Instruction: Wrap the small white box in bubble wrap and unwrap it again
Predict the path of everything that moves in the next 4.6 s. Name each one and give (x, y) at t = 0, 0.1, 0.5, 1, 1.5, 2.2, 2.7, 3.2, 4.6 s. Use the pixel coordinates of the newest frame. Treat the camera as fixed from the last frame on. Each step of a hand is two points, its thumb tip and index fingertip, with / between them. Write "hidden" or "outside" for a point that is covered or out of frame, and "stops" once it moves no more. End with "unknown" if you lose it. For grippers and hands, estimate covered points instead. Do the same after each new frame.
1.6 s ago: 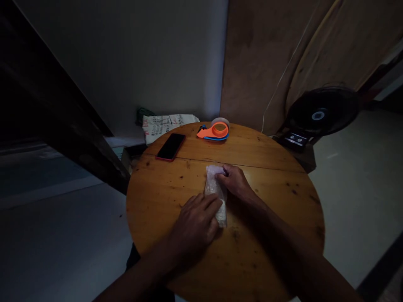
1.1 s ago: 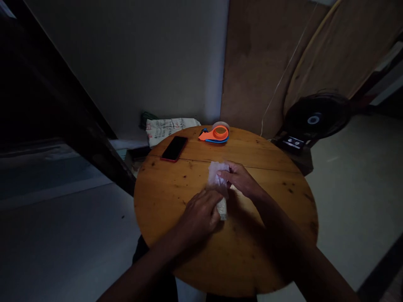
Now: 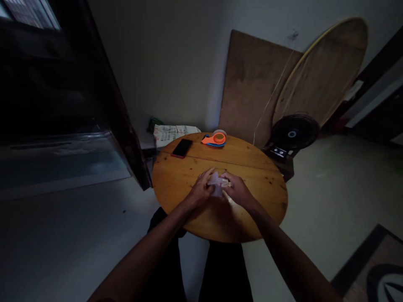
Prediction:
small white box in bubble wrap: (216, 184) (217, 185) (215, 189) (214, 191) (216, 190) (220, 185) stops
left hand: (214, 186)/(214, 169) (213, 187)/(216, 171) (213, 187)/(217, 186) (206, 198)/(217, 185) (211, 193)/(219, 183) (216, 177)/(215, 175) (219, 184)/(211, 167) (220, 185)/(215, 170) (220, 185)/(215, 168)
right hand: (220, 184)/(218, 183) (221, 185)/(218, 184) (223, 194)/(217, 191) (222, 200)/(215, 194) (223, 194)/(217, 189) (222, 186)/(220, 175) (222, 187)/(221, 174) (221, 188)/(223, 175) (225, 178)/(222, 181)

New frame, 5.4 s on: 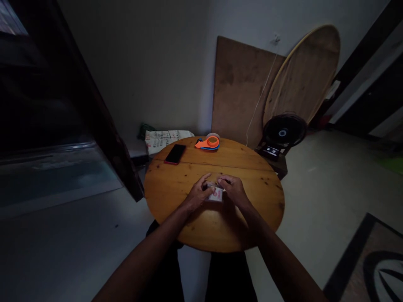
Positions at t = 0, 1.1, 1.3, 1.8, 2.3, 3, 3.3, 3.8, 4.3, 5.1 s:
left hand: (216, 188)/(211, 174) (213, 187)/(209, 173) (213, 186)/(210, 174) (213, 186)/(210, 174) (210, 189)/(217, 188) (209, 188)/(212, 188) (209, 189)/(212, 189) (207, 186)/(210, 186) (195, 180)/(196, 179) (195, 180)/(199, 180)
right hand: (219, 180)/(217, 184) (218, 191)/(213, 187) (217, 197)/(213, 188) (217, 195)/(214, 190) (217, 196)/(218, 186) (218, 196)/(217, 192) (217, 197)/(220, 184) (219, 197)/(221, 191) (234, 190)/(231, 182) (232, 190)/(229, 186)

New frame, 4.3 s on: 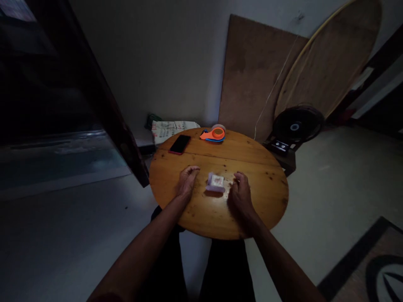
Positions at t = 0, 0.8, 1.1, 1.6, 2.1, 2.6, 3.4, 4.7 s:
small white box in bubble wrap: (216, 183) (216, 183) (216, 183) (216, 183) (216, 183) (216, 183) (216, 183) (224, 179)
left hand: (198, 171)/(199, 170) (198, 171)/(201, 171) (198, 171)/(201, 170) (198, 172)/(200, 170) (147, 199)/(150, 198) (143, 217)/(140, 219) (198, 207)/(203, 205) (220, 183)/(225, 176)
right hand: (236, 183)/(234, 175) (234, 183)/(231, 179) (234, 183)/(231, 180) (237, 182)/(234, 180) (238, 182)/(235, 182) (238, 184)/(235, 182) (236, 185)/(232, 182) (224, 169)/(220, 172)

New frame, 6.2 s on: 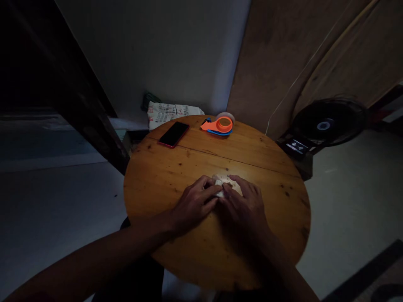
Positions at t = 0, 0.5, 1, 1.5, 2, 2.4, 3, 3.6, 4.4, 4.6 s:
left hand: (217, 198)/(225, 188) (217, 199)/(224, 191) (214, 202)/(221, 194) (210, 194)/(215, 190) (213, 196)/(221, 191) (213, 197)/(220, 194) (215, 197)/(222, 192) (216, 198)/(223, 192) stops
right hand: (225, 197)/(224, 187) (225, 198)/(226, 193) (228, 198)/(224, 191) (241, 191)/(234, 185) (228, 198)/(223, 192) (235, 195)/(231, 187) (241, 189)/(237, 186) (229, 174)/(225, 174) (227, 193)/(221, 187) (229, 198)/(222, 188)

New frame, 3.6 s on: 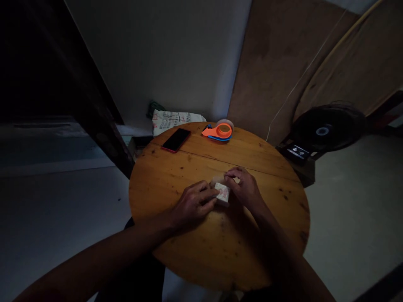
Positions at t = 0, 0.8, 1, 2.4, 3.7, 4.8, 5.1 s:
left hand: (214, 199)/(221, 194) (215, 198)/(220, 196) (215, 199)/(220, 197) (216, 200)/(220, 195) (209, 196)/(212, 196) (210, 198)/(217, 195) (210, 198)/(217, 196)
right hand: (226, 177)/(223, 177) (225, 194)/(219, 189) (226, 199)/(220, 190) (225, 200)/(225, 193) (236, 197)/(231, 192) (229, 201)/(223, 191) (229, 201)/(221, 191)

